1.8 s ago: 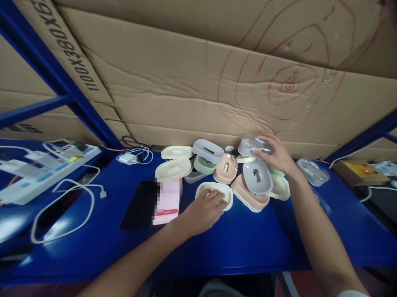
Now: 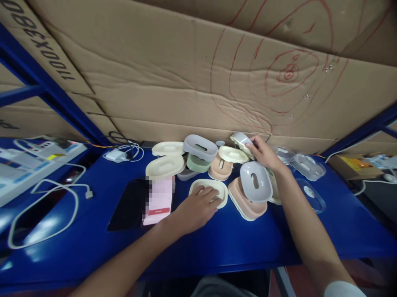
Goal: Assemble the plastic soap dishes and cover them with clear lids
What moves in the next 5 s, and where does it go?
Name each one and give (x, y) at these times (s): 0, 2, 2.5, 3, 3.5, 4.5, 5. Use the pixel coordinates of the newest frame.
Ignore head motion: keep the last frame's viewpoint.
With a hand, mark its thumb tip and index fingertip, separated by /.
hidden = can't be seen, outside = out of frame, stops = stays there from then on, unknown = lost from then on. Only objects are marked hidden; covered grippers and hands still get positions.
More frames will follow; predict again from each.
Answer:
grey slotted soap dish tray: (243, 142) (250, 147) stops
grey slotted soap dish tray: (308, 167) (306, 166) (322, 156) (204, 168) (201, 168) (188, 161) (212, 141)
clear plastic lid: (308, 164) (306, 164) (322, 154) (202, 161) (200, 145) hidden hidden
cream soap dish base: hidden hidden hidden hidden hidden (177, 176) (162, 150)
left hand: (217, 208)/(222, 202) (219, 205)/(222, 201) (218, 207)/(223, 203) (206, 184)/(187, 154) (206, 178)/(184, 156) (194, 174)/(167, 149) (168, 149)/(143, 141)
right hand: (246, 144)/(248, 145) (301, 155)/(303, 153) (316, 158)/(332, 153) (207, 185)/(198, 156) (217, 151)/(206, 143) (199, 173)/(191, 164) (220, 148)/(213, 138)

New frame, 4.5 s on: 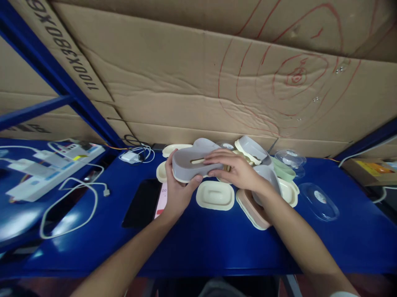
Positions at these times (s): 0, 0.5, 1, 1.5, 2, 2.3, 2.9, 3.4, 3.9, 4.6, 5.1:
grey slotted soap dish tray: (196, 163) (219, 143) stops
cream soap dish base: (186, 177) (172, 152) (180, 151) stops
cream soap dish base: (215, 196) (215, 196) (215, 196) (215, 196) (214, 214) (216, 213) (226, 226) (226, 232) (228, 239) (230, 236) (230, 234)
pink slotted soap dish tray: (254, 208) (254, 208) (254, 208) (254, 208) (260, 212) (260, 211) (262, 210) (259, 212) (240, 226) (231, 231) (231, 229)
left hand: (202, 175)/(177, 151) (177, 151)/(154, 143) (180, 157)/(168, 144) (227, 234)/(232, 222) (222, 237)/(226, 225) (220, 236)/(223, 228) (223, 247)/(225, 217) (221, 250)/(221, 221) (222, 251)/(221, 223) (224, 251)/(229, 232) (223, 248)/(227, 232)
right hand: (207, 174)/(200, 166) (226, 150)/(220, 140) (268, 213)/(260, 197) (267, 224)/(265, 211) (273, 228)/(269, 218) (277, 226)/(273, 217) (276, 222)/(272, 211) (273, 231)/(267, 223) (260, 250)/(251, 244) (246, 256)/(236, 245) (240, 254)/(232, 239)

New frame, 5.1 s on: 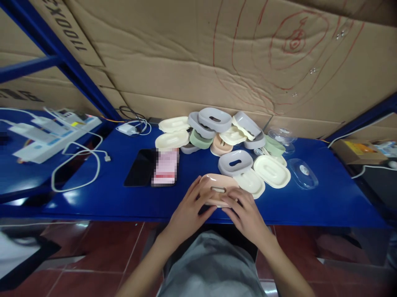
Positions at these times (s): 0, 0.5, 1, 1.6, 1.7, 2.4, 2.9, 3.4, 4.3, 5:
pink slotted soap dish tray: (219, 190) (219, 191) (218, 190) (219, 191) (219, 191) (221, 192) (221, 195) (220, 194) (221, 192) (225, 196)
clear plastic lid: (281, 135) (281, 135) (280, 132) (242, 165) (240, 165) (226, 163) (235, 165) (222, 191) (223, 190) (228, 196)
left hand: (212, 204)/(216, 192) (212, 204)/(217, 195) (211, 204)/(217, 194) (212, 204)/(218, 194) (212, 205)/(218, 191) (212, 206)/(214, 184) (213, 206)/(209, 181) (213, 207)/(210, 181) (212, 205)/(212, 186) (214, 215)/(210, 188)
right hand: (225, 208)/(220, 197) (293, 140)/(291, 130) (283, 136)/(286, 130) (253, 181)/(255, 163) (252, 181)/(251, 165) (239, 177)/(235, 165) (240, 181)/(241, 162) (237, 210)/(233, 194) (233, 208)/(227, 194) (236, 214)/(237, 200)

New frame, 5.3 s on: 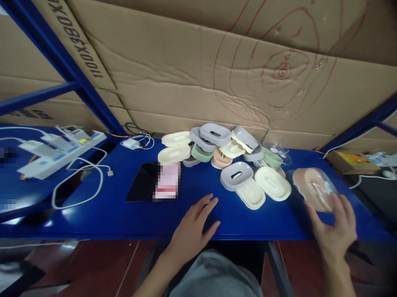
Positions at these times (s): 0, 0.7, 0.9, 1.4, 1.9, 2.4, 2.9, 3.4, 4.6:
cream soap dish base: (314, 190) (328, 189) stops
pink slotted soap dish tray: (314, 188) (328, 188) stops
clear plastic lid: (318, 188) (331, 186) stops
grey slotted soap dish tray: (236, 175) (231, 184) (230, 185) (226, 192) (226, 192) (228, 197) (230, 199) (229, 199) (229, 210)
cream soap dish base: (251, 193) (251, 193) (256, 192) (235, 203) (231, 208) (230, 216) (231, 203) (230, 202) hidden
cream soap dish base: (273, 183) (273, 183) (273, 183) (273, 183) (273, 183) (273, 183) (273, 183) (273, 183) (230, 198)
left hand: (214, 221)/(217, 199) (224, 200)/(228, 193) (220, 202)/(223, 195) (209, 208)/(215, 199) (211, 207)/(217, 202) (218, 214)/(222, 201) (216, 210)/(223, 199) (216, 213)/(221, 201) (219, 215)/(221, 199)
right hand: (305, 203)/(333, 195) (318, 195)/(334, 185) (256, 209)/(257, 194) (242, 214)/(236, 210) (247, 210)/(244, 201) (239, 220)/(237, 207) (241, 218)/(235, 210) (248, 213)/(244, 203) (243, 217)/(234, 208)

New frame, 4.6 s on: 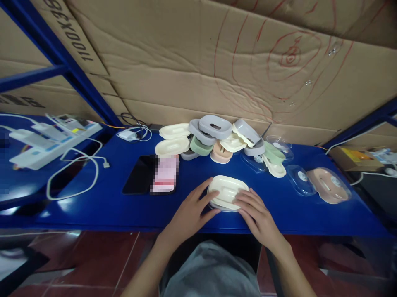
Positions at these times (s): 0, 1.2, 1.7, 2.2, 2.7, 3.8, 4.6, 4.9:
cream soap dish base: (228, 192) (229, 192) (254, 181) stops
clear plastic lid: (301, 180) (301, 180) (301, 180) (298, 189) (232, 203) (225, 200) stops
left hand: (216, 209)/(219, 193) (215, 206)/(220, 192) (216, 213)/(218, 204) (216, 217)/(215, 208) (217, 219)/(219, 189) stops
right hand: (241, 211)/(232, 203) (241, 211)/(235, 203) (261, 195)/(262, 183) (284, 190)/(299, 182) (237, 223)/(234, 208) (234, 219)/(230, 203) (236, 218)/(231, 202) (236, 217)/(231, 200)

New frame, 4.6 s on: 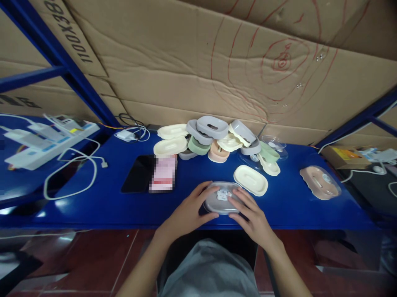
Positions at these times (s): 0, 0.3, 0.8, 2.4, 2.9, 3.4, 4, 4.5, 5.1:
grey slotted soap dish tray: (223, 198) (223, 197) (223, 196) (298, 184) (299, 179) stops
cream soap dish base: (223, 200) (223, 199) (223, 198) (298, 185) (298, 181) stops
cream soap dish base: (251, 180) (251, 180) (251, 180) (251, 180) (251, 180) (251, 180) (219, 187) (206, 186) (204, 176)
clear plastic lid: (223, 196) (223, 195) (223, 194) (301, 182) (301, 177) stops
cream soap dish base: (269, 165) (269, 165) (269, 165) (269, 165) (269, 165) (269, 165) (261, 171) (244, 188) (244, 188)
green slotted soap dish tray: (269, 152) (269, 152) (269, 152) (269, 152) (269, 152) (269, 152) (269, 152) (269, 156) (250, 181)
clear plastic lid: (250, 160) (250, 160) (250, 160) (250, 160) (250, 160) (250, 160) (250, 160) (250, 160) (258, 171)
right hand: (233, 215)/(228, 199) (233, 214)/(228, 197) (233, 213)/(225, 198) (296, 191)/(311, 185) (294, 188)/(309, 179) (261, 182)/(264, 168) (260, 188)/(256, 183) (269, 168)/(272, 158) (258, 199)/(255, 190)

